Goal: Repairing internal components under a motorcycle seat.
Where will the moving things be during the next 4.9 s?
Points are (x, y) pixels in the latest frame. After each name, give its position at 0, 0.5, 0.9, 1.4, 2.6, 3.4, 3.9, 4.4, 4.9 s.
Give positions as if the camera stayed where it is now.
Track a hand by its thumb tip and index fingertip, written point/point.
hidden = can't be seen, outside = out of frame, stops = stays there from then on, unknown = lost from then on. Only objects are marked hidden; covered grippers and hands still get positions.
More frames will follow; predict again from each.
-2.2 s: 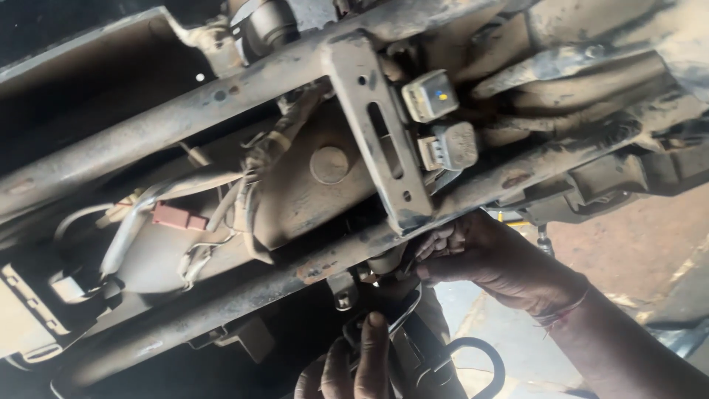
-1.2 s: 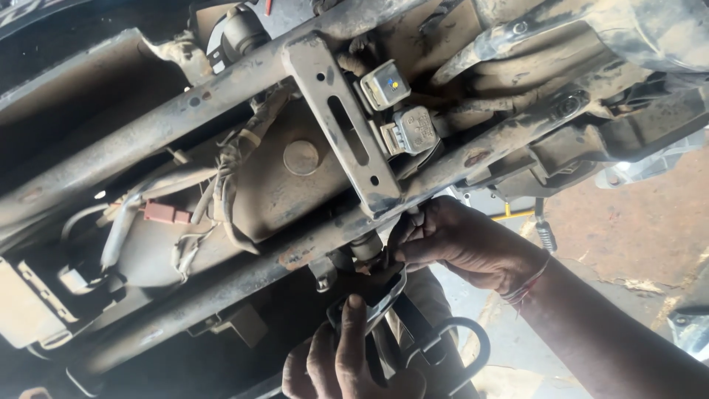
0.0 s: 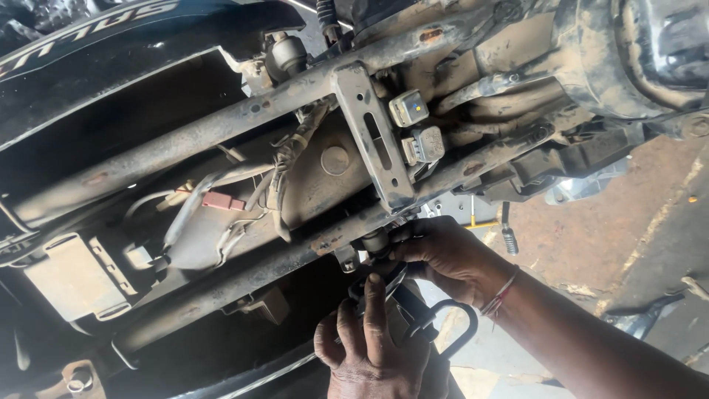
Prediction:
black metal bracket with loop handle: (422, 319) (425, 319) (429, 320) (434, 323) (435, 323) (431, 321) (448, 282) (409, 265) (475, 297)
left hand: (424, 329)/(407, 302) (427, 339)/(419, 312) (428, 330)/(405, 306) (423, 333)/(403, 302) (440, 339)/(422, 327) (443, 331)/(419, 296) (432, 345)/(421, 302) (426, 351)/(412, 319) (433, 357)/(406, 315)
right hand: (394, 252)/(386, 239) (396, 252)/(390, 245) (392, 255)/(379, 248) (396, 251)/(390, 245) (397, 253)/(395, 248) (407, 258)/(394, 257) (407, 270)/(390, 259) (406, 242)/(399, 235) (509, 298)/(492, 297)

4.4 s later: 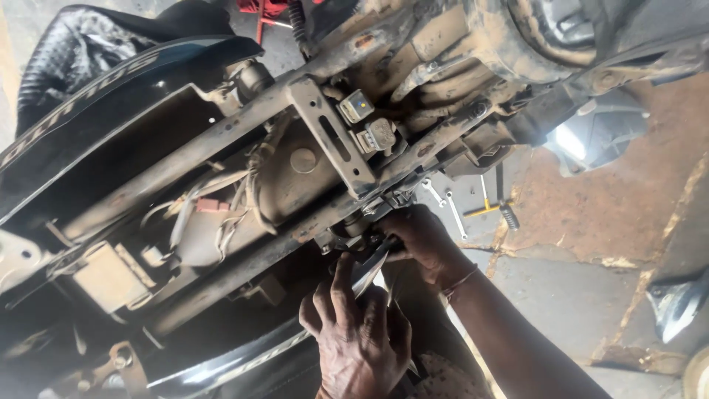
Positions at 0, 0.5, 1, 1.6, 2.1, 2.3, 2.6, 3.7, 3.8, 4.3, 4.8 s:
black metal bracket with loop handle: (390, 246) (449, 267) outside hidden outside outside outside outside outside (451, 328) (419, 288)
left hand: (395, 314)/(378, 287) (395, 316)/(364, 281) outside unknown
right hand: (384, 225)/(379, 220) (479, 264)/(465, 266) outside unknown

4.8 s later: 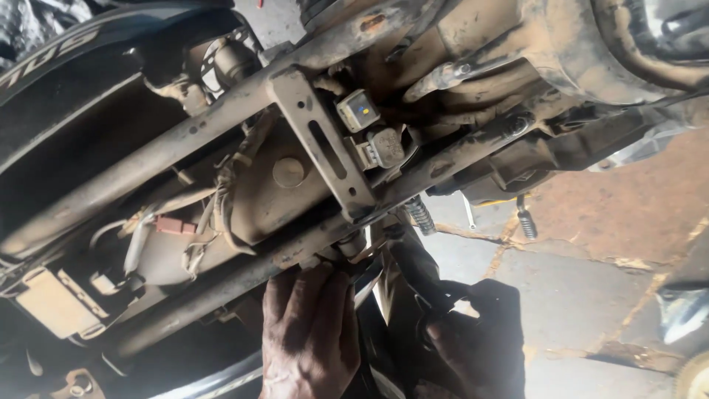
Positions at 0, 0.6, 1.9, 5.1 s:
black metal bracket with loop handle: (427, 299) (422, 297) (423, 308) (462, 230)
left hand: (348, 288)/(341, 272) (349, 289)/(346, 271) (367, 265)/(360, 257) unknown
right hand: (433, 325)/(468, 289) (418, 330)/(456, 283) (406, 334)/(448, 292) (423, 191)/(424, 190)

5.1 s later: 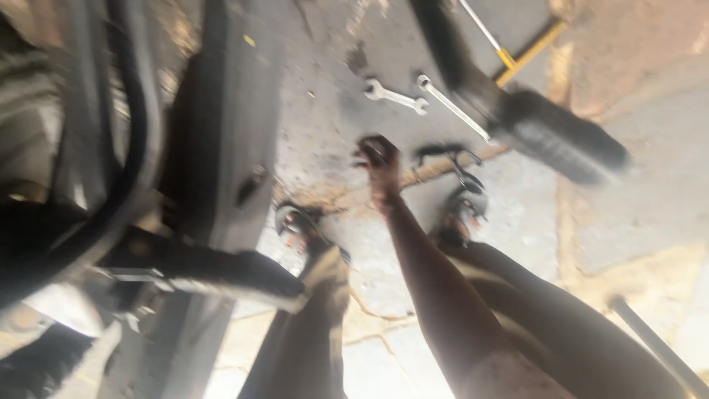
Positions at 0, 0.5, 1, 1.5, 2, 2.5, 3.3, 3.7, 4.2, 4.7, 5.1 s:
black metal bracket with loop handle: (452, 164) (467, 171) hidden hidden hidden hidden hidden hidden hidden hidden hidden
right hand: (358, 143)/(358, 143) (468, 186)/(484, 183) unknown

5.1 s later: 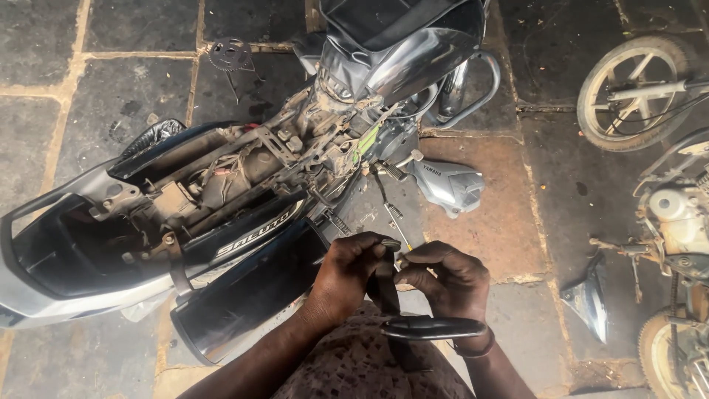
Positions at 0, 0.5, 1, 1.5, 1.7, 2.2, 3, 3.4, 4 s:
black metal bracket with loop handle: (403, 319) (440, 337) (415, 303) (362, 232) (354, 207) (339, 203) (342, 194) stops
left hand: (381, 247)/(394, 256) (405, 262)/(416, 270) (372, 258)/(382, 260) (339, 225)/(334, 229) (317, 214)/(311, 200) (292, 189)/(277, 173) (286, 195)/(280, 175) (280, 177)/(280, 167) (305, 170)/(310, 164)
right hand: (402, 272)/(409, 257) (408, 281)/(422, 266) (380, 260)/(380, 248) (335, 206)/(332, 195) (331, 190)/(330, 179) (323, 192)/(314, 185) (315, 199)/(306, 192) stops

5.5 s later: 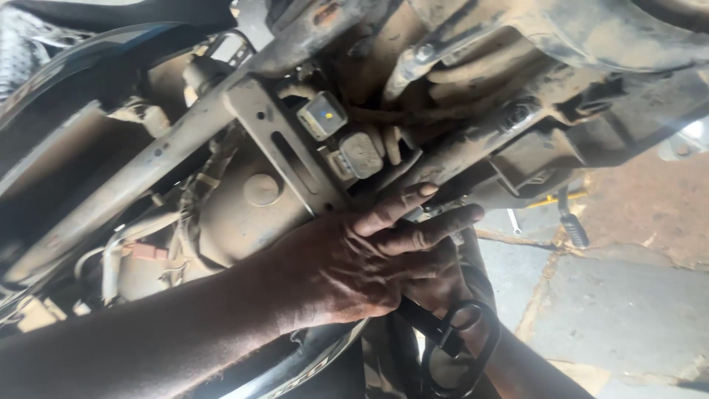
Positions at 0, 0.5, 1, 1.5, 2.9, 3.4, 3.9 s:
black metal bracket with loop handle: (445, 335) (438, 336) (431, 346) (430, 348) (425, 348) (425, 347) (418, 341)
left hand: (369, 283)/(356, 273) (372, 300)/(362, 294) (340, 292)/(354, 296) (361, 292)/(370, 266) (386, 241)/(433, 179) (402, 290)/(440, 189) (415, 277)/(448, 209)
right hand: (397, 238)/(387, 212) (393, 265)/(394, 231) (402, 315)/(399, 279) (413, 312)/(401, 291) (394, 305)/(385, 292) (397, 302)/(394, 281) (401, 365)/(388, 330)

